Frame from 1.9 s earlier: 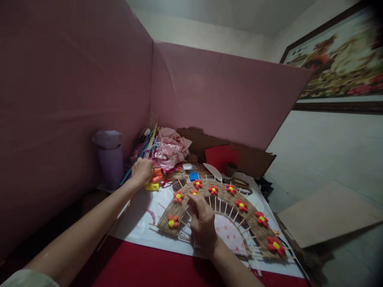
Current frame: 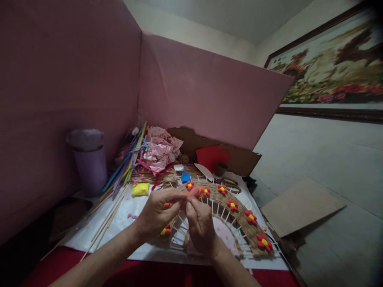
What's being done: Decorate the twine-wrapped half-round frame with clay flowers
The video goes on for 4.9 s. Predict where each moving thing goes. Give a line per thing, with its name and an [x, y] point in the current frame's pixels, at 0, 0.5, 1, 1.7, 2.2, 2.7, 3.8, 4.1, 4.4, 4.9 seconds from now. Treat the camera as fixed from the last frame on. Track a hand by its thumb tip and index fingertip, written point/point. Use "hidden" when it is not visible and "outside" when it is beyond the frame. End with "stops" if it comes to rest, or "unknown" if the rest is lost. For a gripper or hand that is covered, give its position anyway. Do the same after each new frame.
clear bag of orange clay: [196, 193] [192, 195] [190, 195] [188, 192] [189, 192] [186, 190] [177, 201] [175, 204] [174, 198] [177, 202]
left hand: [184, 201]/[192, 199] [182, 202]/[186, 206] [184, 205]/[186, 208] [182, 204]/[184, 207] [184, 200]/[183, 204] [181, 202]/[183, 207] [185, 218]/[187, 188] [184, 216]/[182, 198] [182, 207]/[181, 193] [183, 208]/[181, 201]
right hand: [189, 204]/[181, 212] [184, 210]/[180, 222] [184, 211]/[180, 222] [182, 210]/[180, 221] [185, 208]/[185, 221] [180, 207]/[181, 217] [188, 200]/[188, 206] [188, 198]/[191, 204] [187, 199]/[187, 201] [183, 205]/[181, 197]

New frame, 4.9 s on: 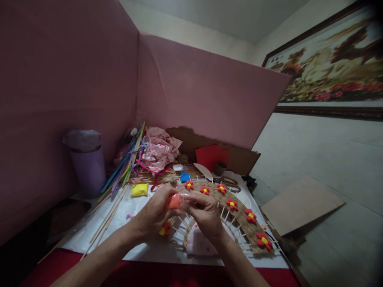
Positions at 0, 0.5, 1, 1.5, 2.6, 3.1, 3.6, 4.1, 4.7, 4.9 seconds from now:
clear bag of orange clay: [175, 202] [176, 203] [175, 201] [175, 204] [172, 200] [170, 198] [174, 204] [172, 216] [172, 203] [171, 201]
left hand: [182, 208]/[180, 201] [183, 211]/[181, 201] [181, 207]/[179, 205] [183, 210]/[178, 212] [180, 203]/[176, 208] [180, 199]/[172, 206] [183, 209]/[177, 213] [180, 225]/[183, 220] [180, 210]/[174, 212] [180, 207]/[177, 209]
right hand: [181, 205]/[180, 197] [181, 207]/[179, 202] [186, 202]/[188, 204] [180, 207]/[180, 204] [190, 196]/[184, 197] [195, 187]/[191, 197] [180, 205]/[178, 203] [175, 217]/[174, 215] [197, 187]/[193, 194] [192, 190]/[190, 199]

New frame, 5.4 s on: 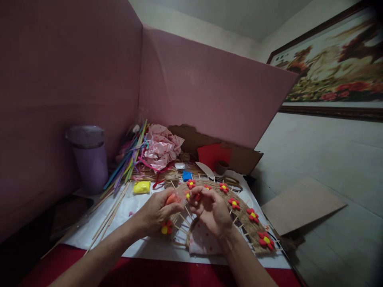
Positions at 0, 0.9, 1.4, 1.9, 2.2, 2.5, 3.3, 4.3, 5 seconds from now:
clear bag of orange clay: [174, 199] [176, 208] [174, 203] [171, 197] [171, 197] [174, 197] [176, 197] [174, 199] [175, 201]
left hand: [183, 204]/[177, 207] [186, 218]/[177, 211] [183, 210]/[178, 210] [182, 201]/[173, 202] [183, 200]/[173, 202] [185, 205]/[175, 205] [182, 198]/[182, 193] [185, 205]/[182, 198] [185, 207]/[183, 202]
right hand: [202, 191]/[196, 193] [183, 211]/[179, 211] [200, 194]/[200, 200] [201, 204]/[193, 190] [199, 199]/[198, 199] [198, 188]/[194, 202] [187, 201]/[191, 203] [184, 206]/[184, 199] [183, 206]/[183, 203]

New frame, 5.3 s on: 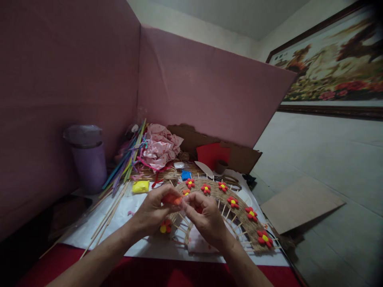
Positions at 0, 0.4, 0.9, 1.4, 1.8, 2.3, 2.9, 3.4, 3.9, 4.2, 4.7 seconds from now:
clear bag of orange clay: [174, 200] [171, 195] [169, 194] [169, 194] [170, 194] [172, 198] [168, 191] [168, 191] [174, 195] [172, 207] [171, 206]
small lump of orange clay: hidden [197, 191] hidden hidden hidden hidden [199, 200] hidden hidden hidden hidden
left hand: [184, 206]/[181, 202] [182, 199]/[176, 194] [180, 197]/[174, 193] [180, 198]/[174, 192] [180, 198]/[173, 192] [181, 203]/[176, 197] [176, 192]/[171, 189] [175, 190]/[170, 187] [179, 195]/[174, 190] [183, 196]/[180, 198] [178, 192]/[178, 197]
right hand: [183, 204]/[183, 206] [199, 188]/[199, 193] [194, 192]/[196, 197] [194, 196]/[191, 194] [189, 195]/[187, 197] [183, 203]/[184, 202] [198, 186]/[199, 197] [193, 190]/[186, 197] [193, 191]/[193, 200] [190, 195]/[191, 203] [187, 195]/[186, 201]

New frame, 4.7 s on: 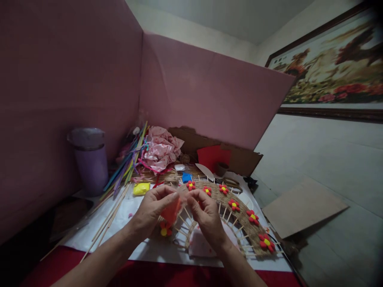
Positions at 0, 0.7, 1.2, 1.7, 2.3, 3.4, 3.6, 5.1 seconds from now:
clear bag of orange clay: [172, 209] [172, 212] [171, 216] [172, 217] [173, 209] [145, 178] [143, 182] hidden
left hand: [179, 194]/[178, 199] [180, 196]/[180, 201] [183, 199]/[181, 204] [179, 193]/[176, 198] [177, 192]/[176, 197] [145, 167]/[144, 170] [143, 170]/[144, 172] [144, 169]/[147, 170]
right hand: [188, 198]/[187, 203] [185, 200]/[189, 209] [183, 203]/[185, 211] [185, 203]/[188, 209] [188, 198]/[188, 208] outside outside outside/[140, 279]

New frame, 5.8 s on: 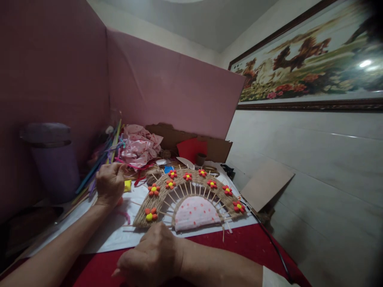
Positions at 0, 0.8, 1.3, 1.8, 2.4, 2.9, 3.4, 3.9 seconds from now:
left hand: [124, 166]/[125, 170] [149, 172]/[150, 179] [164, 184]/[162, 185] [162, 181]/[161, 185] [163, 184]/[161, 186] [162, 182]/[162, 185] [163, 186]/[164, 186] [163, 187]/[164, 188]
right hand: [113, 284]/[125, 267] [161, 187]/[163, 179] [162, 188]/[162, 183] [164, 188]/[163, 184] [163, 190]/[161, 184] [165, 188]/[163, 188] [166, 188]/[162, 188] [165, 191]/[161, 192]

